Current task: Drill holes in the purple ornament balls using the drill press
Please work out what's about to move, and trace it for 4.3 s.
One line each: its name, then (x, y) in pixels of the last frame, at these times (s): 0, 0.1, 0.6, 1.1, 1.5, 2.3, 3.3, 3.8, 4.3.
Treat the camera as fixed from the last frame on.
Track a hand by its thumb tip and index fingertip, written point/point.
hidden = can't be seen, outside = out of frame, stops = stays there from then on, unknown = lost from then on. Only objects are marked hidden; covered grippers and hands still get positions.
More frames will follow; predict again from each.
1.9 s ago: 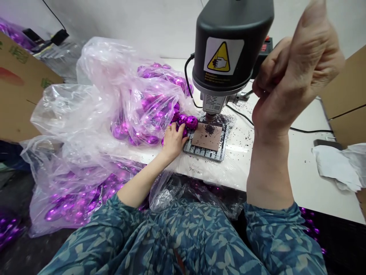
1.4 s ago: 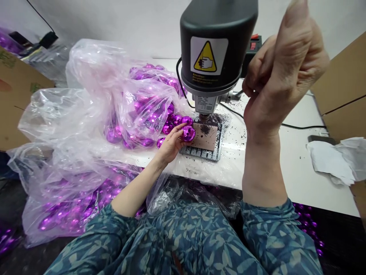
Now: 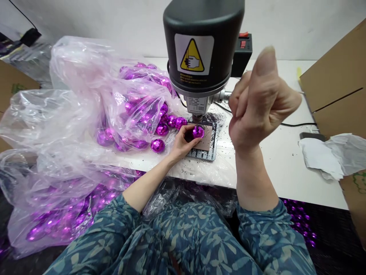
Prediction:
purple ornament ball: (198, 133) (198, 132) (198, 132) (197, 139) (203, 190) hidden hidden hidden hidden
purple ornament ball: (181, 123) (181, 123) (181, 123) (181, 123) (181, 123) (183, 122) (196, 130) stops
left hand: (202, 138)/(195, 127) (202, 138)/(195, 127) (202, 138)/(195, 127) (201, 144)/(193, 134) (201, 199)/(206, 195) (186, 124)/(183, 117) (196, 134)/(194, 124) (201, 139)/(196, 127) (202, 139)/(195, 127)

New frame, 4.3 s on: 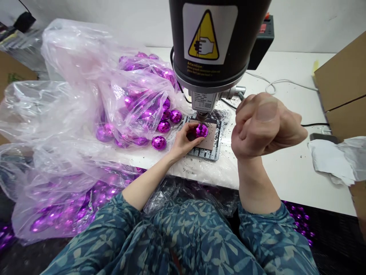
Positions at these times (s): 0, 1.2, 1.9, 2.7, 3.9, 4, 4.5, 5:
drill press feed lever: (241, 97) (246, 100) (241, 91) (251, 91) (249, 90) (249, 89) (253, 88) (250, 88)
purple ornament ball: (202, 131) (211, 190) hidden hidden hidden hidden hidden hidden
purple ornament ball: (159, 142) (159, 142) (152, 141) (195, 129) (203, 132) stops
left hand: (206, 137)/(198, 125) (210, 198)/(212, 189) (160, 147)/(167, 139) (195, 127)/(192, 120) (205, 138)/(199, 125) stops

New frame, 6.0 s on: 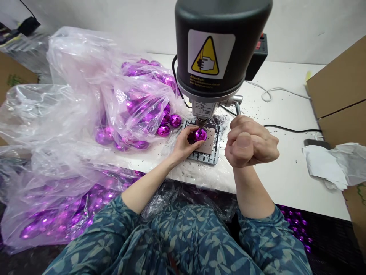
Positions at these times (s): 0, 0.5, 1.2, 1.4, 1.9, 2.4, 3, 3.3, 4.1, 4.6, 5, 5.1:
drill press feed lever: (238, 108) (245, 101) (244, 103) (245, 102) (248, 101) (248, 101) (248, 103) (247, 101) (250, 98) (242, 104) (240, 106) (239, 108)
purple ornament ball: (176, 121) (176, 121) (176, 121) (174, 121) (175, 127) (188, 135) (194, 134) (201, 135) (205, 138) (202, 137) stops

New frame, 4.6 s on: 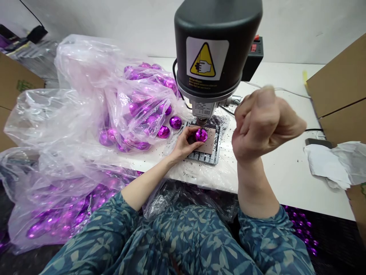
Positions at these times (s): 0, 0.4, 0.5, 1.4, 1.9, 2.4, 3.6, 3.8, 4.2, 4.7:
drill press feed lever: (238, 103) (237, 105) (236, 107) (242, 100) (239, 98) (242, 97) (244, 98) (242, 99) (237, 104) (237, 107)
purple ornament ball: (201, 135) (201, 135) (200, 136) (213, 186) hidden hidden hidden hidden hidden hidden
purple ornament ball: (176, 122) (176, 122) (176, 122) (176, 122) (176, 122) (179, 120) (202, 135) stops
left hand: (204, 144)/(199, 130) (204, 144)/(199, 130) (204, 144)/(199, 130) (213, 194)/(212, 182) (206, 193)/(215, 198) (184, 123)/(180, 118) (202, 144)/(199, 129) stops
right hand: (266, 86)/(251, 132) (247, 116)/(246, 144) (243, 123)/(244, 145) unknown

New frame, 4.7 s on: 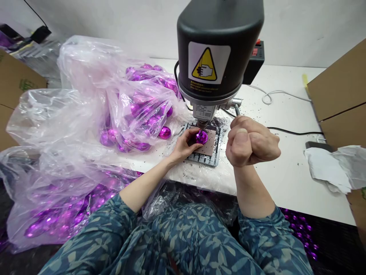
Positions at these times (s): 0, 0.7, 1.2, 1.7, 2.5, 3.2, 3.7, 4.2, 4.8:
drill press feed lever: (237, 110) (240, 105) (238, 109) (239, 105) (243, 106) (248, 104) stops
purple ornament ball: hidden hidden hidden (162, 124) (188, 127) (201, 131) (193, 126) (187, 131) (194, 134)
left hand: (204, 145)/(199, 131) (202, 149)/(195, 137) (206, 206)/(217, 209) (170, 137)/(168, 130) (181, 130)/(180, 124) (189, 143)/(191, 141) (199, 132)/(193, 121) (184, 119)/(187, 124) (197, 139)/(190, 128)
right hand: (236, 130)/(244, 151) (284, 39)/(259, 113) unknown

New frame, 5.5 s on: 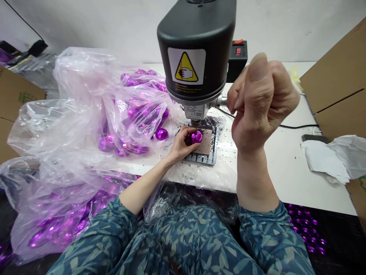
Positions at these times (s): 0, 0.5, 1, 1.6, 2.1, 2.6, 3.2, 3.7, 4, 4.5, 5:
drill press feed lever: (226, 101) (224, 102) (224, 105) (224, 106) (223, 107) (218, 101) (222, 101) (226, 102) (226, 102) (224, 105) (226, 108)
purple ornament ball: (196, 137) (197, 137) (197, 137) (197, 137) (211, 202) hidden hidden hidden hidden hidden hidden
purple ornament ball: (162, 134) (162, 134) (162, 134) (162, 134) (162, 134) (162, 134) (180, 131) (194, 136) (197, 137) stops
left hand: (201, 143)/(196, 131) (202, 144)/(195, 132) (201, 144)/(195, 132) (201, 144)/(194, 132) (206, 210)/(215, 207) (182, 157)/(186, 151) (180, 128)/(181, 124) (196, 137)/(193, 128) (200, 143)/(196, 130) stops
right hand: (255, 62)/(231, 99) (246, 65)/(240, 112) (228, 113)/(233, 139) (229, 107)/(233, 138) unknown

